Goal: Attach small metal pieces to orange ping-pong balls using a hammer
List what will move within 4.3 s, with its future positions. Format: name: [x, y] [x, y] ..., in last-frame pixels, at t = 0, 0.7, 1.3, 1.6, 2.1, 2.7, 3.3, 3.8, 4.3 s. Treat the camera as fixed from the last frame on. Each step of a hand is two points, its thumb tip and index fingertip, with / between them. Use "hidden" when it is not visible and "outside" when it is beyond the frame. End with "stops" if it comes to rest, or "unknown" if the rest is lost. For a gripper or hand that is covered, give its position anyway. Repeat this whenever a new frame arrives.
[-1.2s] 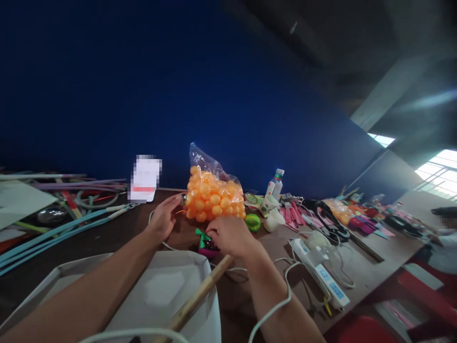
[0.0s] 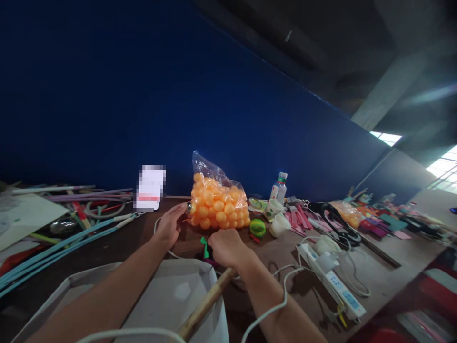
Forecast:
small shiny metal piece: [189, 206] [189, 206] [185, 207] [187, 206] [190, 207] [195, 208] [198, 212] stops
left hand: [188, 206]/[190, 204] [188, 207]/[189, 205] [183, 204]/[185, 203] [185, 205]/[188, 203] [188, 205]/[193, 204] [193, 209]/[196, 205] [197, 213]/[201, 207] stops
right hand: [214, 248]/[213, 248] [216, 249]/[213, 249] [212, 228]/[211, 230] [205, 224]/[206, 221] [205, 218]/[205, 219] [206, 214]/[206, 214] stops

